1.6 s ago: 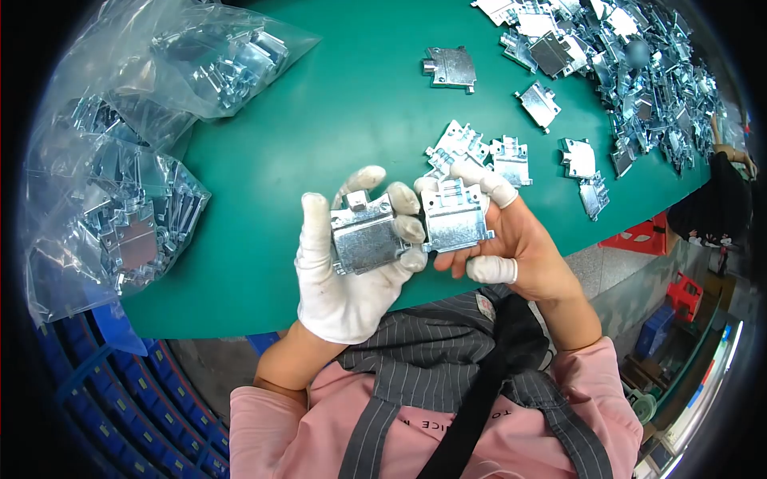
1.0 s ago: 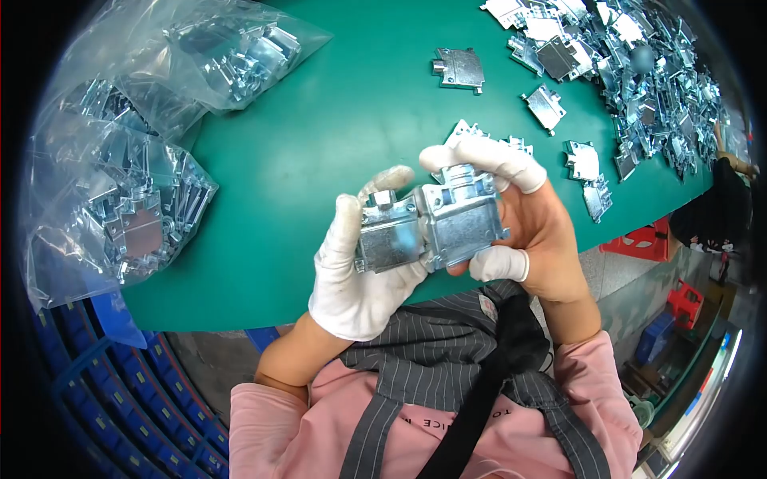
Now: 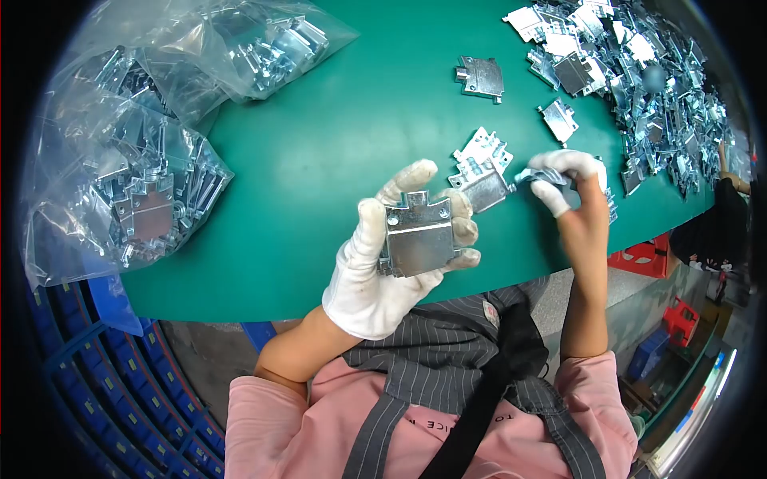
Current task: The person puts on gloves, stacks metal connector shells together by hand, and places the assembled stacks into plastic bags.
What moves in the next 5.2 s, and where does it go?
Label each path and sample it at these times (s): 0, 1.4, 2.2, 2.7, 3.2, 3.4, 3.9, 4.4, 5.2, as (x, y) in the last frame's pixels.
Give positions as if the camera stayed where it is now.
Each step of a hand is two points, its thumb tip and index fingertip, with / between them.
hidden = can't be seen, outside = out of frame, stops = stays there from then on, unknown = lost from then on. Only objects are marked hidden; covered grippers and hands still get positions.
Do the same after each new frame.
stack of metal connector shells: (418, 236) (400, 242) (399, 246) (403, 246) (404, 256) (415, 255) (442, 274) (486, 303) (434, 308)
metal connector shell: (484, 187) (493, 221) hidden hidden hidden hidden hidden hidden hidden
metal connector shell: (483, 151) (483, 151) (507, 204) (469, 241) (407, 251) (417, 251) hidden hidden hidden
left hand: (354, 199)/(426, 168) (324, 221)/(381, 167) (310, 239)/(374, 167) (337, 217)/(399, 168) (338, 230)/(403, 183) (360, 236)/(415, 179) (485, 287)/(443, 180) (479, 351)/(479, 280) (433, 377)/(435, 237)
right hand: (538, 181)/(554, 140) (509, 274)/(501, 155) (500, 228)/(502, 152) (457, 323)/(480, 140) (418, 313)/(432, 163) (417, 310)/(470, 143) (438, 337)/(431, 221) (451, 354)/(464, 201) (470, 182)/(366, 235)

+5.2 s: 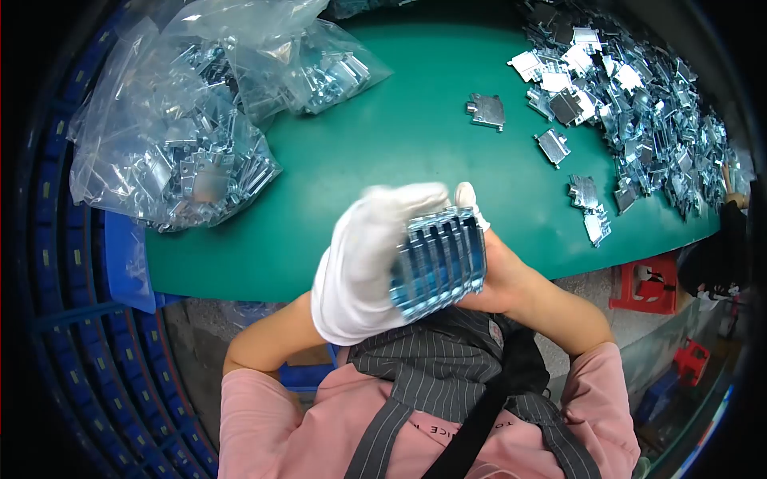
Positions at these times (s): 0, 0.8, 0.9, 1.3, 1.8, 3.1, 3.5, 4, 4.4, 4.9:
stack of metal connector shells: (439, 261) outside outside (268, 58) hidden hidden hidden hidden hidden hidden
clear plastic bag of shells: (309, 66) (282, 59) (272, 63) (291, 42) (298, 58) stops
metal connector shell: (487, 111) (487, 111) (487, 111) (487, 111) (487, 111) (485, 128) (465, 203) stops
metal connector shell: (552, 147) (552, 147) (552, 147) (552, 147) (552, 147) (552, 147) (548, 145) (484, 162) stops
metal connector shell: (584, 192) (584, 192) (584, 192) (584, 192) (584, 192) (529, 220) (518, 230) (518, 230) (526, 230) (536, 229)
stack of metal connector shells: hidden hidden hidden hidden hidden (638, 192) (620, 191) (586, 196) (505, 232) (447, 223)
left hand: (435, 302)/(438, 186) (149, 55)/(138, 16) (131, 77)/(111, 26) (129, 25)/(128, 8) unknown
right hand: (470, 178)/(390, 214) outside outside/(224, 3) outside/(264, 11) outside (539, 208)/(543, 181) (620, 200)/(627, 184) (583, 199)/(587, 170) (509, 260)/(511, 185) (536, 224)/(544, 179)

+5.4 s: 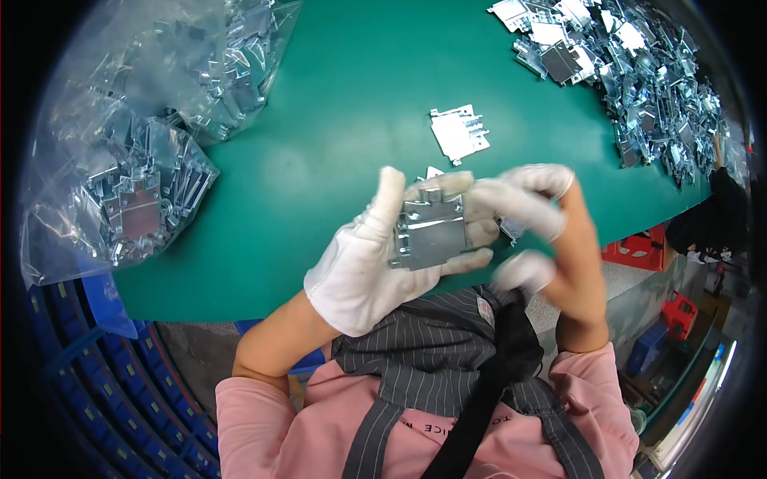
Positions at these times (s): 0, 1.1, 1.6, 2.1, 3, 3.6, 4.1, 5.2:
metal connector shell: (431, 176) hidden (506, 182) (397, 217) hidden hidden hidden hidden
metal connector shell: (459, 133) (459, 133) (459, 133) (455, 174) (427, 221) (389, 223) hidden hidden
metal connector shell: (512, 228) (386, 222) (387, 215) hidden hidden hidden hidden hidden
stack of metal connector shells: (429, 232) (386, 224) (388, 218) (388, 217) (411, 218) (385, 224) (347, 211) (375, 233)
metal connector shell: hidden (508, 12) (508, 12) (508, 12) (508, 12) (469, 44) (412, 86) (409, 101)
bunch of metal connector shells: hidden hidden hidden (556, 57) (556, 57) (516, 52) (487, 176) (477, 176)
left hand: (381, 155)/(465, 177) (320, 161)/(411, 154) (317, 161)/(401, 152) (320, 172)/(391, 144) (350, 178)/(405, 145) (299, 185)/(389, 139) (265, 176)/(353, 124) (292, 205)/(373, 139)
right hand: (498, 264)/(503, 178) (457, 198)/(441, 161) (491, 259)/(495, 113) (453, 206)/(453, 126) (428, 285)/(416, 126) (485, 79)/(490, 44) (485, 197)/(480, 156) (424, 110)/(401, 69)

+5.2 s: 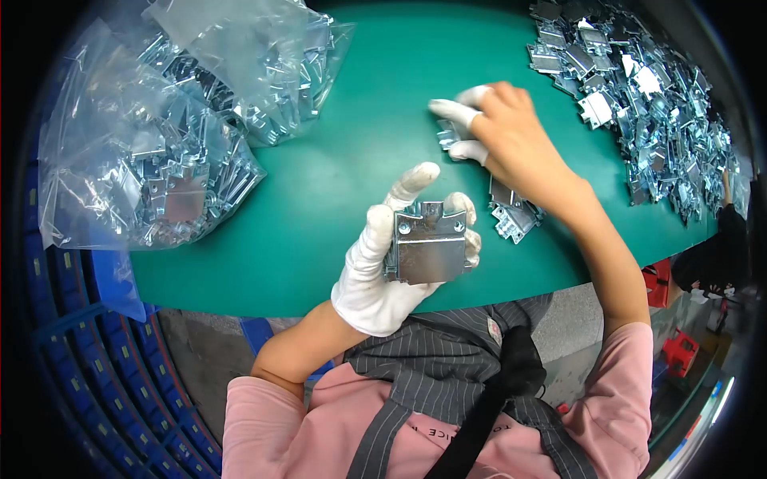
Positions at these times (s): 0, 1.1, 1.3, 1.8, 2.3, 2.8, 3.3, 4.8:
stack of metal connector shells: (429, 244) (433, 244) (420, 228) (415, 232) (410, 236) (420, 231) (428, 251) (451, 284)
bunch of metal connector shells: (513, 206) (489, 194) (512, 205) (526, 198) stops
metal connector shell: hidden (480, 183) (513, 200) (504, 280) (506, 263) (520, 241) (437, 251) hidden
left hand: (360, 213)/(429, 166) (373, 196)/(438, 177) (357, 188)/(419, 165) (340, 201)/(406, 163) (334, 211)/(399, 164) (352, 212)/(413, 160) (332, 209)/(428, 186) (487, 277)/(469, 214)
right hand: (464, 143)/(449, 105) (460, 166)/(453, 151) (500, 173)/(484, 163) (489, 264)/(477, 237) (511, 253)/(500, 209) (507, 302)/(520, 177) (438, 314)/(467, 179) (439, 337)/(444, 234)

